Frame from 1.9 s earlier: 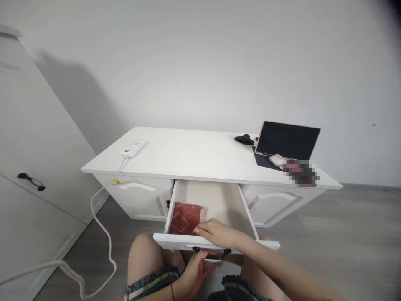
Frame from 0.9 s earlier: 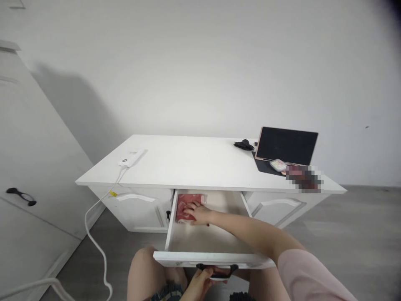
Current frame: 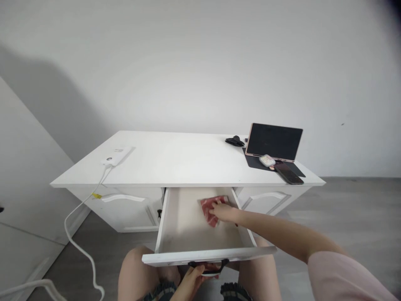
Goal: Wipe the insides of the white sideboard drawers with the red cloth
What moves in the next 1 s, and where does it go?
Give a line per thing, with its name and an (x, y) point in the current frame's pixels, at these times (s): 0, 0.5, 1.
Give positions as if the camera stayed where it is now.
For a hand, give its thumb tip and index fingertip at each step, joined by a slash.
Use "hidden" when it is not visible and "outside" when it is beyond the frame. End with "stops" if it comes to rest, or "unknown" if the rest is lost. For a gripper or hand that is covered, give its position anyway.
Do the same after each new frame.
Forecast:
red patterned cloth: (214, 210) (212, 199) (219, 236)
right hand: (217, 217)/(210, 215) (217, 208)/(209, 204) (227, 241)/(217, 238)

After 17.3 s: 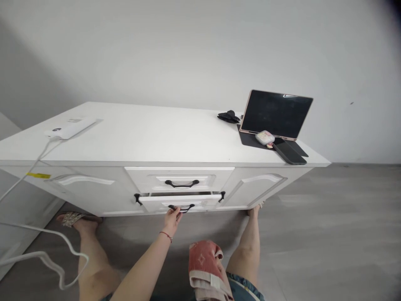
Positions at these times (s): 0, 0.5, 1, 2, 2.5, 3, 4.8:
red patterned cloth: hidden hidden (191, 289) (202, 297) (211, 266) (223, 224) (192, 186)
white drawer with black handle: (181, 179) (181, 179) (181, 179) (181, 178) (181, 202) (180, 242) (183, 249)
left hand: (181, 208)/(174, 210) (183, 202)/(180, 204) (180, 291)/(177, 263) (177, 187)/(173, 187) (177, 214)/(173, 216) (174, 264)/(177, 258) (170, 267)/(175, 265)

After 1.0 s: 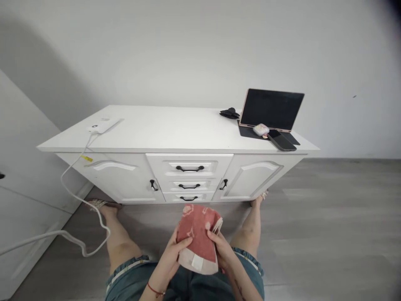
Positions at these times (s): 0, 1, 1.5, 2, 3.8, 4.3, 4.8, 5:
red patterned cloth: (199, 237) (207, 247) (213, 219) (220, 183) (198, 171) (199, 196) (166, 197) (170, 181)
white drawer with black handle: (190, 165) (189, 165) (189, 182) (190, 210) (192, 214) stops
left hand: (191, 237)/(188, 223) (186, 170)/(183, 169) (187, 187)/(184, 190) (186, 218)/(188, 218) (183, 220)/(186, 222) stops
right hand: (205, 233)/(201, 224) (218, 246)/(201, 245) unknown

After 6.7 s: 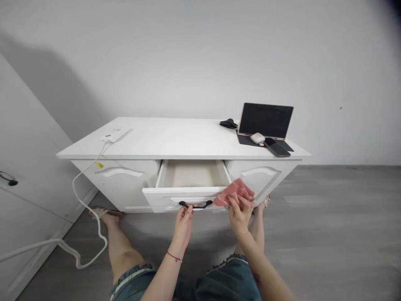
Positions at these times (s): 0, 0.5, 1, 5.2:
red patterned cloth: (234, 195) (198, 213) (186, 195) (190, 202)
left hand: (192, 206)/(191, 208) (178, 222)/(175, 221) (183, 221)/(179, 219) (190, 233)/(187, 239)
right hand: (231, 205)/(225, 198) (190, 213)/(187, 204) (187, 199)/(183, 193) (186, 200)/(185, 194)

